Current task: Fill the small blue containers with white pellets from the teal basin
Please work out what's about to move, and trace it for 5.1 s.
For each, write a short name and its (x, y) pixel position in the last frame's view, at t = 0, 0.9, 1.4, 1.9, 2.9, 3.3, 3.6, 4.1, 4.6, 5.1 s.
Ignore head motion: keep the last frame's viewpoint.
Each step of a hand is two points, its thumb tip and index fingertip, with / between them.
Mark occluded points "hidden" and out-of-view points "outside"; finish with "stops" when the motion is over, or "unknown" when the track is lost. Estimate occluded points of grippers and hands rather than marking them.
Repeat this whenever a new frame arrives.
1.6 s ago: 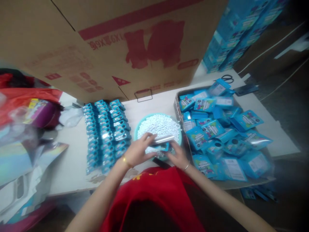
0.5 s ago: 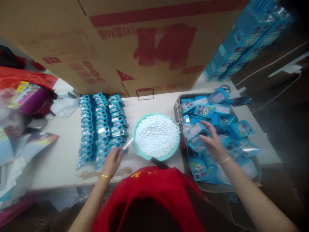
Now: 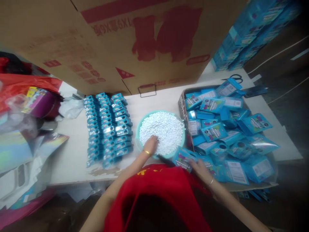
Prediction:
narrow metal scoop: (140, 142) (161, 137) (150, 132) (157, 138) (163, 136) (156, 137) (162, 138) (165, 137) (151, 132) (157, 137)
small blue container: (185, 160) (167, 139) (170, 137) (182, 137) (169, 138) (180, 135) (182, 138) (169, 138) (175, 145) (173, 143)
left hand: (157, 142)/(158, 141) (157, 141)/(157, 141) (145, 138)/(145, 137) (158, 139)/(157, 138) (154, 138)/(153, 138) (152, 140)/(152, 139) (155, 139)/(155, 136) (158, 140)/(157, 140) (149, 135)/(149, 135) (153, 136)/(153, 134)
right hand: (188, 159)/(184, 157) (168, 143)/(168, 135) (171, 142)/(173, 134) (179, 142)/(184, 136) (168, 143)/(170, 135) (177, 141)/(182, 133) (178, 142)/(183, 134) (168, 142)/(169, 134) (172, 140)/(174, 139) (172, 149)/(172, 142)

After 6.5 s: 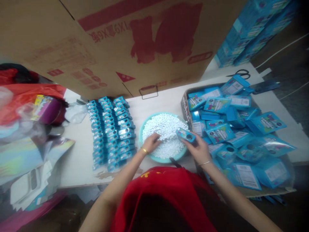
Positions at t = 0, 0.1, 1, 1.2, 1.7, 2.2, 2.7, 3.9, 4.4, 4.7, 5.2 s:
narrow metal scoop: (165, 139) (165, 139) (165, 142) (171, 147) (131, 163) (136, 153) (162, 144) (149, 135) (166, 137) (163, 138) (166, 137)
small blue container: (186, 135) (186, 136) (169, 145) (167, 152) (129, 168) (126, 159) stops
small blue container: hidden hidden hidden hidden (215, 130) (222, 132) (186, 146) (180, 137) (186, 135) (179, 134) (172, 137)
left hand: (161, 141)/(161, 138) (157, 141)/(157, 138) (162, 151)/(161, 140) (163, 157)/(164, 145) (128, 172)/(127, 166) (132, 162)/(133, 157) (163, 144)/(164, 142) (144, 139)/(144, 138) (161, 140)/(161, 138) (155, 141)/(156, 139) (158, 141)/(158, 141)
right hand: (184, 141)/(187, 133) (184, 141)/(187, 133) (172, 149)/(171, 141) (167, 156)/(165, 147) (209, 144)/(210, 130) (219, 135)/(224, 125) (185, 151)/(189, 142) (183, 143)/(183, 134) (185, 141)/(189, 134) (183, 141)/(183, 132) (178, 143)/(176, 134)

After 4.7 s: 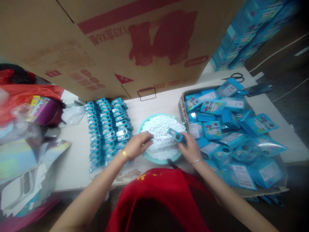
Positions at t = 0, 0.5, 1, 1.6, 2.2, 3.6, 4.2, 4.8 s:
narrow metal scoop: (161, 139) (163, 138) (159, 134) (163, 139) (150, 139) (149, 133) (162, 140) (168, 138)
small blue container: (176, 135) (170, 138) (182, 133) (170, 137) (176, 136) (175, 136) (179, 133) (169, 139)
left hand: (152, 142)/(154, 140) (156, 142)/(155, 142) (158, 139)/(160, 137) (157, 142)/(157, 141) (146, 141)/(146, 142) (143, 137)/(143, 137) (154, 143)/(154, 140) (158, 143)/(160, 143)
right hand: (180, 142)/(180, 133) (176, 144)/(173, 135) (182, 139)/(186, 132) (177, 144)/(173, 135) (181, 143)/(179, 134) (178, 142)/(179, 133) (180, 139)/(184, 132) (173, 145)/(170, 136)

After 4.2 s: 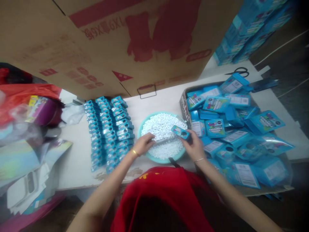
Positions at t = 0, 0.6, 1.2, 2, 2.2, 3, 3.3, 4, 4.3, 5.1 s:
narrow metal scoop: (164, 140) (169, 139) (160, 112) (140, 106) (144, 137) (149, 142) (152, 142) (153, 145) (152, 150) (161, 138)
small blue container: (181, 132) (170, 138) (160, 116) (128, 98) stops
small blue container: (216, 104) (216, 104) (216, 104) (215, 105) (189, 125) (172, 146) (184, 146) (170, 144) (184, 137) (175, 135)
left hand: (155, 142)/(155, 139) (160, 144)/(162, 144) (155, 118)/(155, 114) (133, 110)/(135, 108) (138, 141)/(140, 139) (145, 148)/(145, 146) (148, 149)/(148, 145) (149, 151)/(149, 147) (149, 154)/(150, 152) (153, 142)/(154, 138)
right hand: (182, 139)/(186, 131) (175, 145)/(171, 136) (186, 119)/(192, 105) (208, 103)/(217, 100) (188, 116)/(188, 111) (172, 139)/(173, 136) (189, 139)/(189, 134) (169, 139)/(169, 129) (186, 132)/(187, 128) (180, 141)/(178, 133)

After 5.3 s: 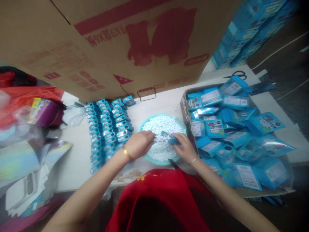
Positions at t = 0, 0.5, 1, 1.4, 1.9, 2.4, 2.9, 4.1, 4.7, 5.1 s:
narrow metal scoop: (161, 139) (154, 134) (163, 141) (160, 138) (159, 135) (158, 139) (162, 138) (162, 139) (164, 138) (158, 141)
small blue container: (169, 138) (173, 137) (181, 133) (171, 136) (170, 138) (180, 131) (170, 137) (178, 132) (168, 138) (176, 133)
left hand: (154, 142)/(155, 140) (146, 140)/(147, 139) (159, 142)/(159, 140) (152, 143)/(154, 140) (149, 140)/(150, 139) (159, 141)/(160, 139) (153, 142)/(155, 140) (154, 141)/(155, 138) (156, 140)/(157, 144) (156, 143)/(157, 141)
right hand: (175, 144)/(171, 135) (178, 143)/(175, 135) (184, 139)/(186, 131) (178, 142)/(174, 134) (176, 143)/(172, 135) (183, 138)/(185, 129) (177, 143)/(173, 134) (183, 139)/(183, 131) (175, 144)/(171, 136) (181, 140)/(180, 132)

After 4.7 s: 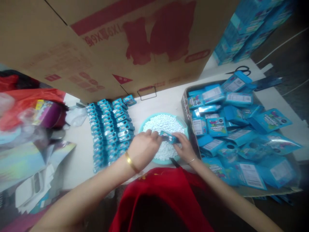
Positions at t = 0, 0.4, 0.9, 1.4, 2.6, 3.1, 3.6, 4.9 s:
narrow metal scoop: (164, 137) (159, 140) (161, 141) (163, 138) (132, 104) (152, 144) (164, 140) (153, 137)
small blue container: (169, 137) (177, 133) (176, 133) (170, 139) (126, 101) (130, 103) stops
small blue container: (217, 126) (217, 126) (217, 126) (217, 126) hidden (216, 121) (225, 123) (172, 136)
left hand: (157, 140)/(157, 144) (157, 142)/(159, 141) (151, 143)/(153, 139) (153, 144)/(154, 145) (132, 109)/(130, 106) (148, 150)/(149, 149) (160, 144)/(160, 140) (145, 143)/(146, 141)
right hand: (176, 143)/(172, 135) (182, 139)/(181, 131) (182, 140)/(180, 131) (175, 144)/(171, 136) unknown

